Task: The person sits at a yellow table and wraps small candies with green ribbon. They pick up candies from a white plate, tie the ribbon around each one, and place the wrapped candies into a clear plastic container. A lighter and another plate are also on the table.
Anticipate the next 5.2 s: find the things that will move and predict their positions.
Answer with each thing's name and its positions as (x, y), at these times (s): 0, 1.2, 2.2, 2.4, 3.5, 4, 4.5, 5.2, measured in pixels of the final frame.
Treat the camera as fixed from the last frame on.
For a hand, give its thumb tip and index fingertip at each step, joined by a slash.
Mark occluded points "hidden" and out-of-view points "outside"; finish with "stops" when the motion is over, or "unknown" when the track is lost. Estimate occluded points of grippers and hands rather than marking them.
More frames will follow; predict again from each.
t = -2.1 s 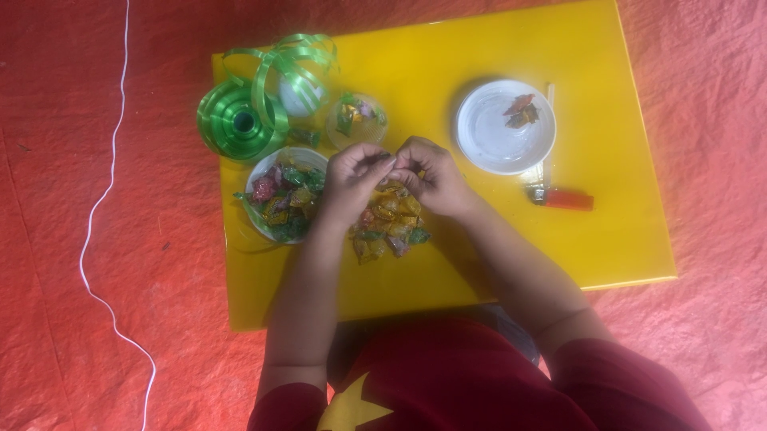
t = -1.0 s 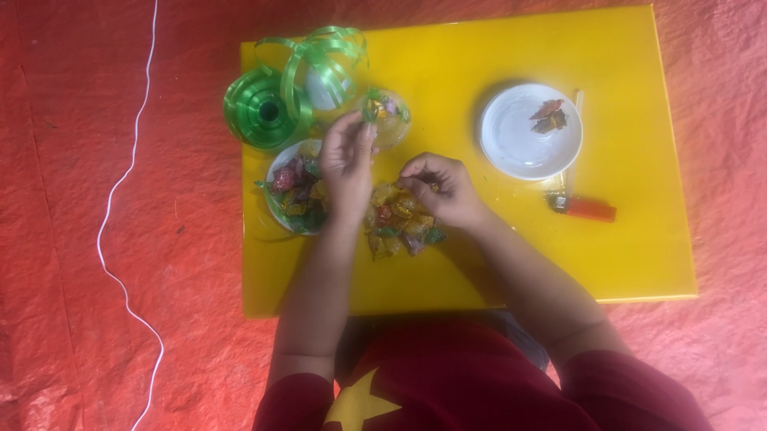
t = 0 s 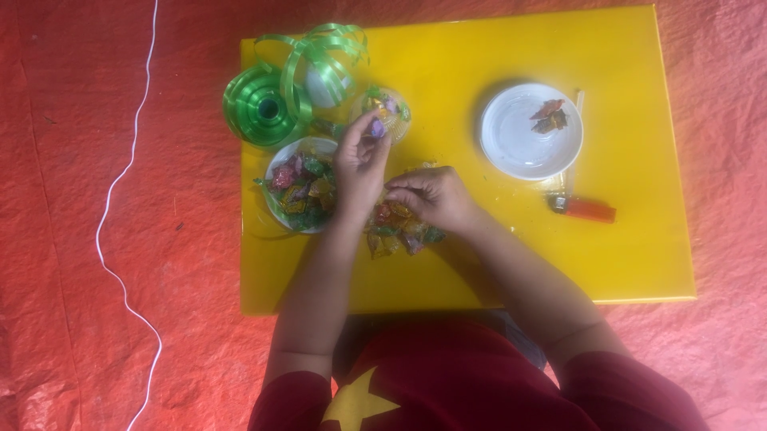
purple wrapped candy: (376, 128) (408, 137) (418, 154) (423, 158) hidden (411, 201) stops
left hand: (387, 139)/(379, 113) (406, 154)/(404, 116) (413, 152)/(420, 144) (418, 158)/(425, 149) (392, 147)/(391, 122) (406, 151)/(411, 131) (407, 147)/(415, 131) (296, 201)/(292, 193)
right hand: (387, 189)/(385, 190) (422, 147)/(417, 142) (428, 153)/(411, 149) (437, 153)/(420, 148) (420, 155)/(419, 158) (421, 161)/(411, 160) (427, 156)/(428, 177) (426, 152)/(429, 182)

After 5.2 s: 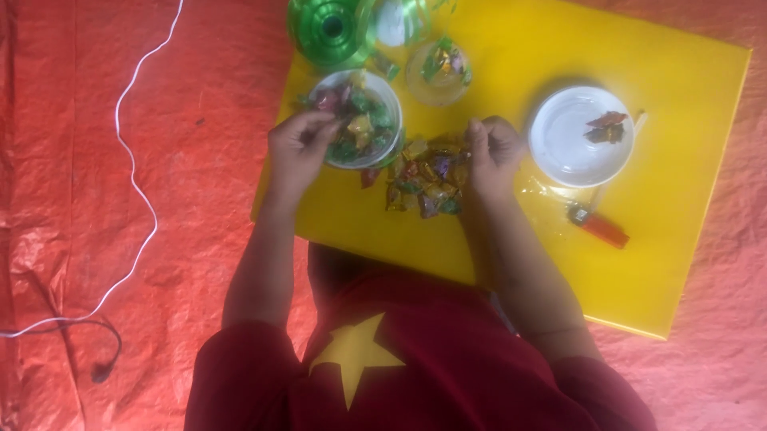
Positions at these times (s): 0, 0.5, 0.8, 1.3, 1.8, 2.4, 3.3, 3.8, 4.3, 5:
red wrapped candy: (328, 102) (331, 99) (341, 95) (384, 118) (459, 104) (463, 110) (471, 121) (465, 117) (452, 118) (458, 130)
left hand: (336, 125)/(336, 115) (322, 109)/(331, 77) (324, 104)/(347, 73) (383, 127)/(395, 117) (466, 112)/(474, 86) (459, 118)/(468, 101) (464, 121)/(474, 113) (465, 117)/(472, 106) (457, 122)/(468, 86) (462, 118)/(470, 119)
right hand: (476, 117)/(468, 149) (474, 120)/(473, 135) (481, 117)/(478, 129) (476, 118)/(486, 108) (472, 113)/(473, 96) (471, 119)/(479, 100) (485, 117)/(467, 122) (491, 123)/(481, 110) (475, 123)/(469, 111) (534, 106)/(507, 123)

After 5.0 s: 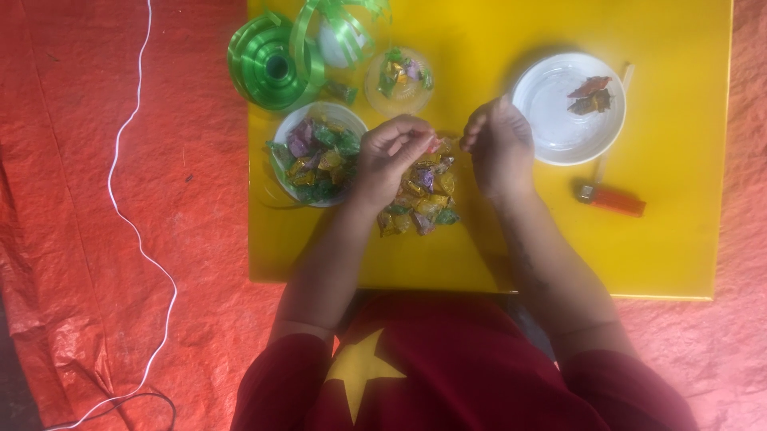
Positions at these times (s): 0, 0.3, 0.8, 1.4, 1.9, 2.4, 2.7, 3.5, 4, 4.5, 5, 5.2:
red wrapped candy: (433, 144) (439, 145) (427, 154) (414, 164) stops
green wrapped candy: hidden hidden hidden hidden hidden (433, 105) (429, 115) (434, 108) (437, 115) (448, 121) (427, 114) (427, 111)
left hand: (429, 138)/(438, 136) (426, 135)/(445, 122) (399, 147)/(403, 128) (273, 127)/(247, 169) (272, 129)/(272, 127) (412, 93)/(426, 81) (414, 108)/(429, 100) (426, 112)/(426, 103) (433, 119)/(439, 102) (439, 128)/(444, 113) (426, 125)/(435, 96) (425, 123)/(427, 86)
right hand: (504, 103)/(481, 127) (464, 125)/(446, 118) (442, 134)/(435, 128) (429, 132)/(429, 143) (436, 130)/(434, 138) (445, 121)/(443, 115) (433, 125)/(431, 120) (462, 112)/(455, 112) (454, 116)/(443, 118) (470, 109)/(454, 122) (446, 118)/(437, 116) (446, 117)/(441, 109)

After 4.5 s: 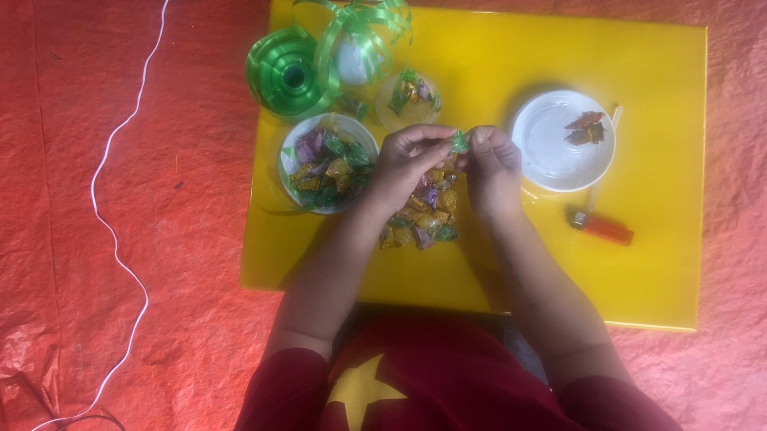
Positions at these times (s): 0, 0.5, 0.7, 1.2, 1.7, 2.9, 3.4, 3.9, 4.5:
green wrapped candy: (458, 142) (440, 134) (440, 131) (438, 146) (445, 147) (428, 167) (434, 170) hidden hidden
left hand: (450, 148)/(456, 135) (438, 144)/(449, 118) (437, 142)/(443, 107) (443, 152)/(444, 137) (436, 146)/(438, 137) (430, 133)/(442, 144) (443, 140)/(451, 147) (445, 153)/(454, 146) (438, 150)/(442, 146)
right hand: (479, 133)/(463, 145) (457, 140)/(449, 137) (457, 139)/(453, 131) (452, 148)/(445, 143) (470, 146)/(454, 146) (428, 173)/(434, 152) (433, 175)/(448, 164) (435, 179)/(448, 177) (434, 177)/(450, 185)

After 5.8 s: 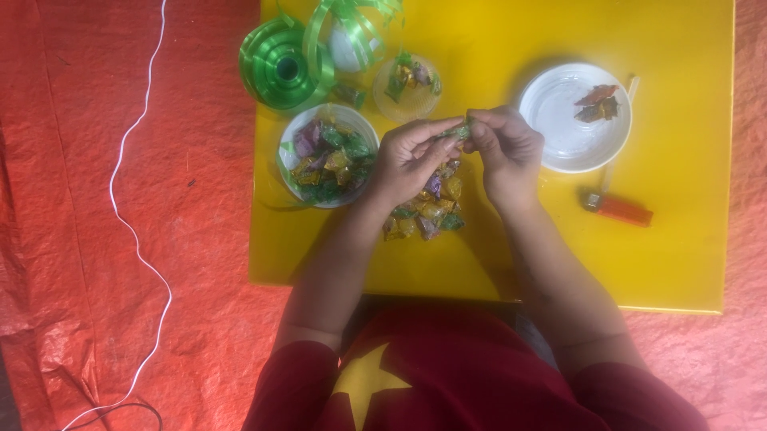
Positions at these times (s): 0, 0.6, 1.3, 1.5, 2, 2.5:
green wrapped candy: (460, 131) (462, 134) (451, 118) (435, 105) (440, 108) (448, 109)
left hand: (452, 144)/(465, 125) (452, 146)/(462, 131) (445, 132)/(455, 118) (429, 117)/(433, 103) (432, 117)/(438, 110) (441, 126)/(451, 108)
right hand: (477, 124)/(467, 118) (477, 125)/(468, 126) (492, 119)/(488, 101) (520, 111)/(529, 77) (499, 129)/(521, 86) (475, 128)/(475, 112)

